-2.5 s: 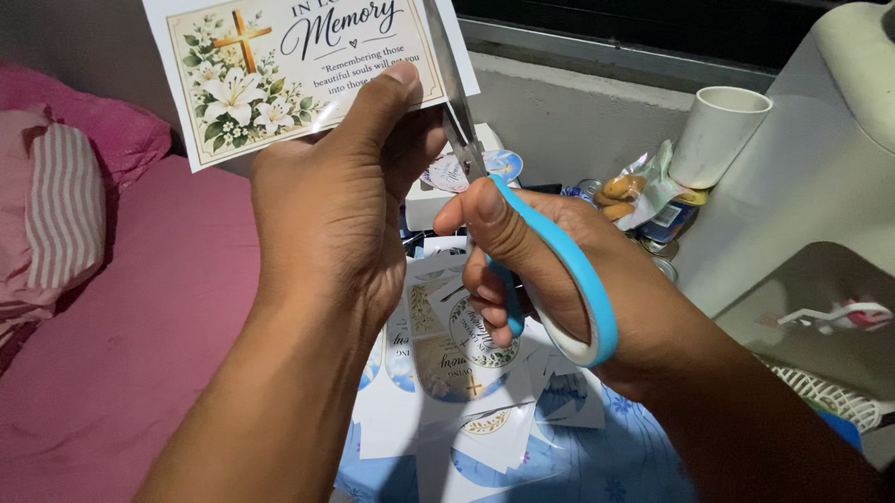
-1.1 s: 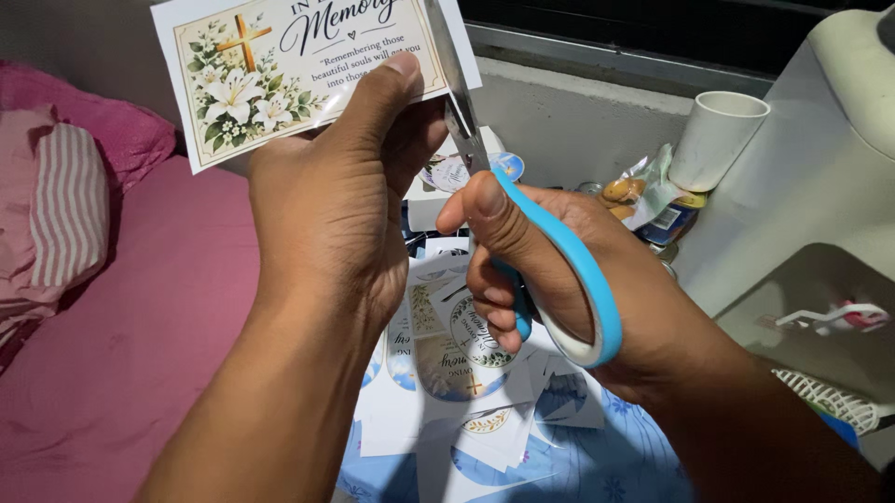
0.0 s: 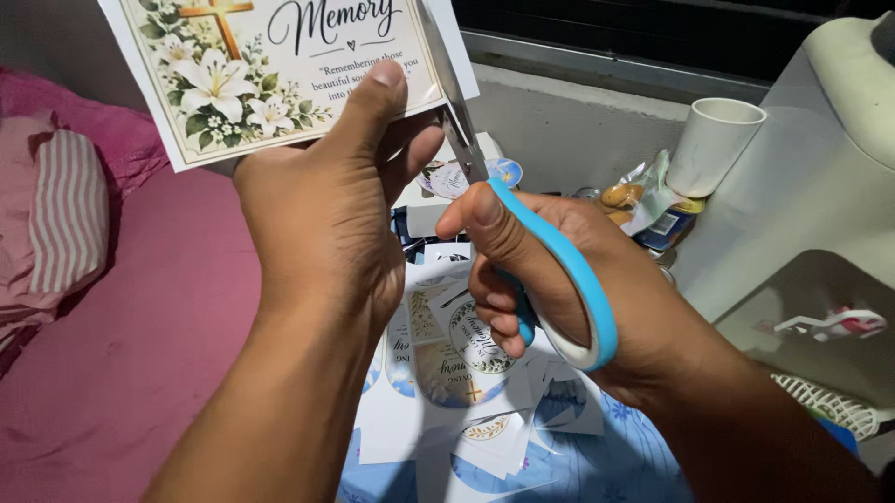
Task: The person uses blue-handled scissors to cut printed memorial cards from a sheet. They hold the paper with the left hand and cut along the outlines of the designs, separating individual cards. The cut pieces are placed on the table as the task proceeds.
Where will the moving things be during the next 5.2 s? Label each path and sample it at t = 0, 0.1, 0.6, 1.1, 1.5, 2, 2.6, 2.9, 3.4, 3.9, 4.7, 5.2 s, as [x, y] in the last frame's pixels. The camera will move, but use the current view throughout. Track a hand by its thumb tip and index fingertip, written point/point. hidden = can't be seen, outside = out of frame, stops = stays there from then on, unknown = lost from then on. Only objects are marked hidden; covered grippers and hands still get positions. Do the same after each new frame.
blue-handled scissors: [501, 201] [500, 200] [497, 199] [497, 199] [495, 198] [507, 192] [510, 191] [510, 191] [507, 192] [520, 173] stops
printed memorial card with cross and lilies: [287, 50] [285, 54] [280, 55] [281, 57] [279, 55] [313, 74] [317, 73] [316, 74] [316, 73] [337, 75] stops
left hand: [386, 73]/[391, 81] [386, 77]/[388, 80] [383, 80]/[379, 83] [384, 77]/[383, 81] [380, 79]/[382, 78] [405, 97]/[403, 98] [413, 97]/[407, 98] [411, 100]/[405, 100] [414, 99]/[407, 99] [431, 108]/[430, 114] stops
right hand: [481, 184]/[449, 249] [481, 186]/[445, 251] [478, 184]/[445, 247] [473, 184]/[446, 249] [470, 189]/[443, 251] [490, 177]/[447, 236] [489, 167]/[455, 237] [488, 170]/[459, 240] [480, 177]/[459, 239] [497, 154]/[451, 214] [492, 157]/[457, 220] [493, 158]/[461, 220]

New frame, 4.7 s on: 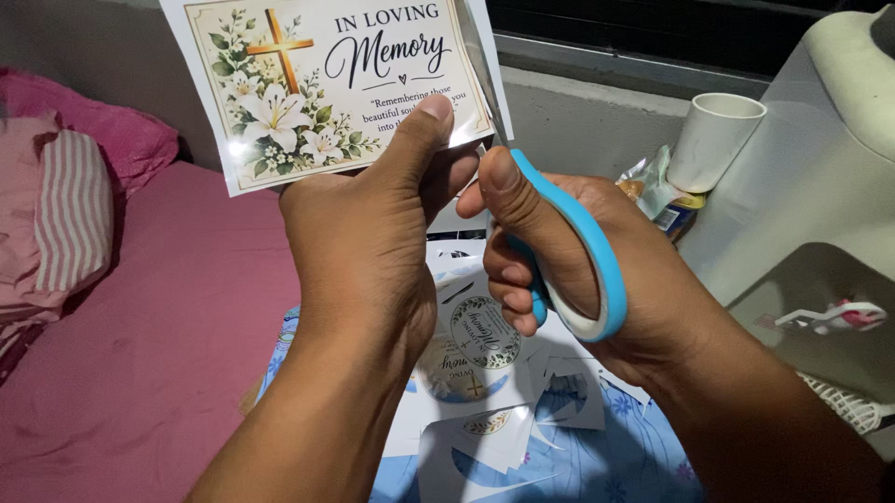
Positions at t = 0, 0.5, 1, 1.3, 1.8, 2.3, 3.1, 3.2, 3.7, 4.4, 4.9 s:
printed memorial card with cross and lilies: [341, 80] [342, 78] [343, 80] [343, 80] [345, 79] [346, 81] [368, 87] stops
left hand: [433, 108]/[435, 115] [435, 110]/[437, 117] [436, 109]/[431, 112] [436, 109]/[431, 108] [437, 107]/[436, 109] [433, 102]/[436, 112] [454, 125]/[453, 127] [457, 127]/[452, 130] [455, 128]/[445, 131] [455, 126]/[452, 126] [455, 127]/[454, 133]
right hand: [497, 155]/[461, 219] [497, 156]/[465, 218] [497, 158]/[467, 219] [497, 161]/[468, 219] [492, 164]/[471, 226] [501, 156]/[465, 218] [516, 134]/[471, 221] stops

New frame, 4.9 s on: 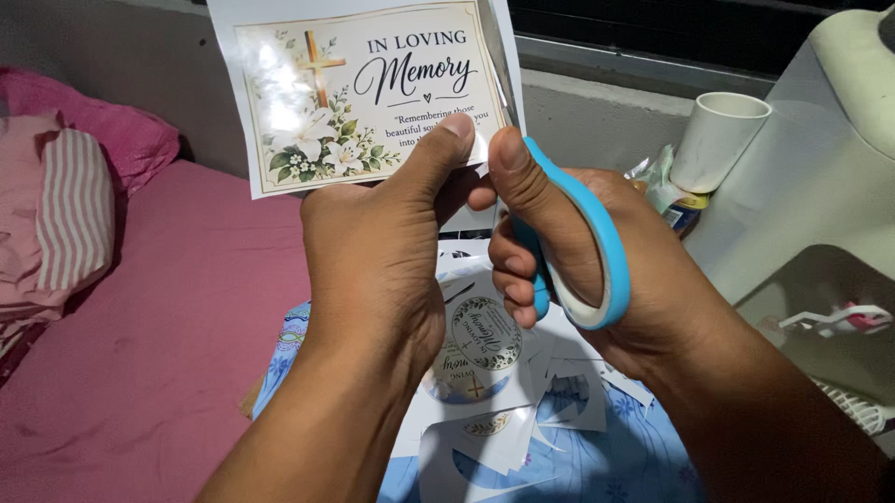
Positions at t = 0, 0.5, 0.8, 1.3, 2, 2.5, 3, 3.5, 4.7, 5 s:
blue-handled scissors: [530, 161] [529, 161] [529, 162] [531, 169] [560, 197] [608, 176] [600, 186] [566, 215] [515, 243] [515, 241]
printed memorial card with cross and lilies: [366, 91] [363, 90] [363, 89] [371, 94] [384, 141] [432, 157] [442, 155] [415, 134] [398, 105] [395, 101]
left hand: [457, 130]/[456, 135] [459, 127]/[455, 129] [458, 130]/[456, 129] [458, 133]/[456, 131] [424, 210]/[427, 191] [441, 226]/[437, 199] [459, 203]/[453, 195] [439, 197]/[440, 195] [432, 173]/[429, 170] [430, 171]/[430, 169]
right hand: [514, 137]/[476, 223] [510, 139]/[477, 223] [510, 143]/[475, 221] [498, 158]/[482, 227] [554, 160]/[514, 230] [536, 195]/[560, 180] [529, 195]/[559, 186] [556, 196]/[523, 233] [504, 223]/[466, 282] [502, 219]/[463, 282]

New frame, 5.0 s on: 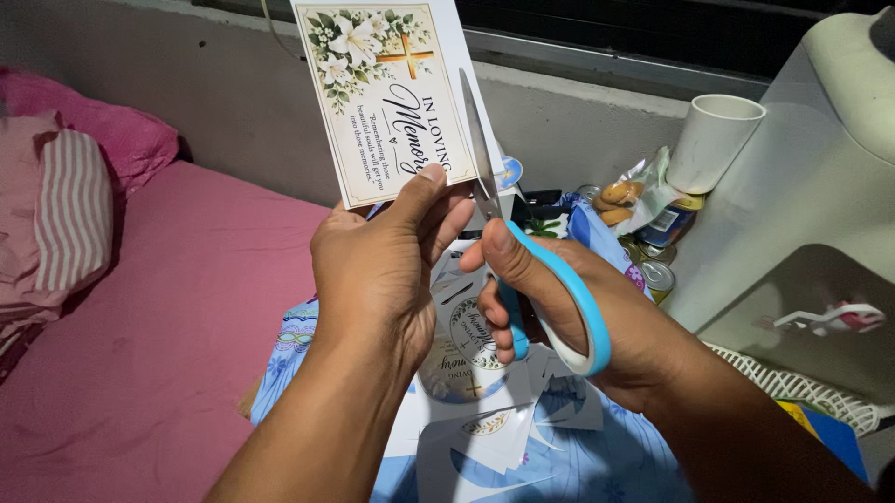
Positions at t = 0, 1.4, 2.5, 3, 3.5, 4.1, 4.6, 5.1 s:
blue-handled scissors: [512, 239] [512, 232] [513, 224] stops
printed memorial card with cross and lilies: [394, 101] [394, 88] [387, 76] stops
left hand: [428, 170]/[429, 168] [427, 161]/[429, 159] [425, 150]/[425, 148] [422, 151]/[423, 149] [419, 148]/[420, 143] [420, 145]/[416, 142] [419, 144]/[420, 140] [424, 144]/[421, 136]
right hand: [499, 217]/[461, 279] [501, 220]/[465, 273] [502, 205]/[468, 271] stops

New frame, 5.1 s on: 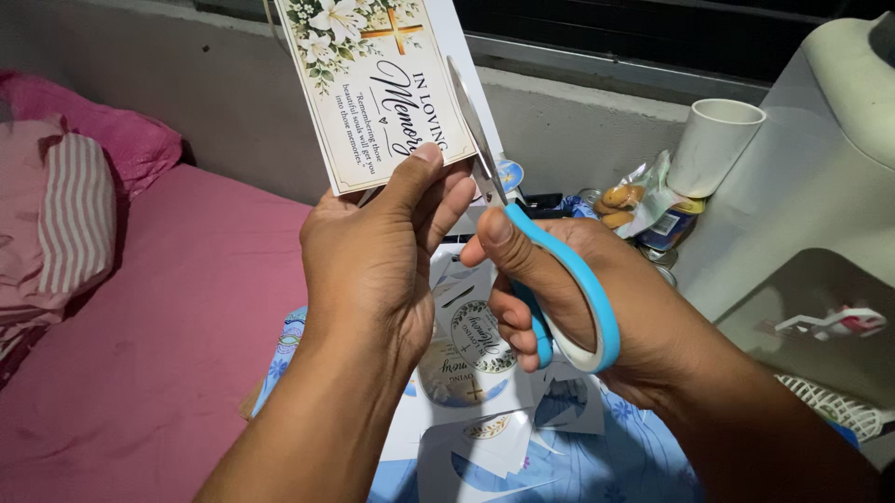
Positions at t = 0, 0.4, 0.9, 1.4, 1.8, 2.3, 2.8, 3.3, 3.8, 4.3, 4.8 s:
blue-handled scissors: [515, 224] [514, 224] [516, 228] [523, 209] [522, 207] [520, 203] [524, 199] stops
printed memorial card with cross and lilies: [382, 78] [381, 79] [379, 70] [398, 86] stops
left hand: [422, 150]/[419, 142] [421, 150]/[416, 144] [408, 125]/[403, 113] [427, 143]/[426, 133] [429, 143]/[426, 132] [424, 143]/[429, 137] [432, 135]/[434, 131] [430, 137]/[436, 138] [430, 134]/[434, 133] stops
right hand: [498, 206]/[469, 275] [492, 215]/[475, 277] [494, 225]/[477, 279] [511, 187]/[473, 251] [512, 187]/[477, 265] [508, 180]/[473, 250] [512, 177]/[464, 247] [504, 172]/[449, 235] [500, 176]/[447, 233] [499, 173]/[448, 233] [496, 177]/[473, 253]

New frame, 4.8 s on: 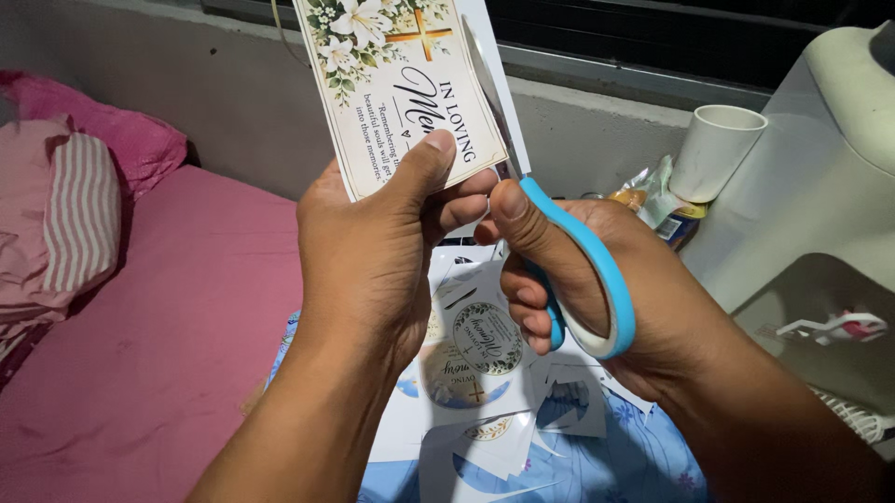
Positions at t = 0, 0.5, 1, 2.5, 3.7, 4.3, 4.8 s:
blue-handled scissors: [531, 198] [533, 198] [556, 190] [557, 181] [542, 186] [551, 185] [556, 179]
printed memorial card with cross and lilies: [406, 82] [407, 81] [434, 96] [441, 93] [438, 111] [463, 130] [469, 133]
left hand: [432, 133]/[439, 129] [434, 131]/[439, 130] [466, 155]/[470, 145] [474, 151]/[472, 138] [457, 164]/[455, 168] [492, 189]/[487, 188] [502, 197]/[499, 196]
right hand: [503, 180]/[478, 255] [512, 182]/[483, 257] [553, 155]/[486, 240] [539, 157]/[488, 236] [505, 235]/[482, 238] [500, 224]/[481, 219] [505, 215]/[489, 215]

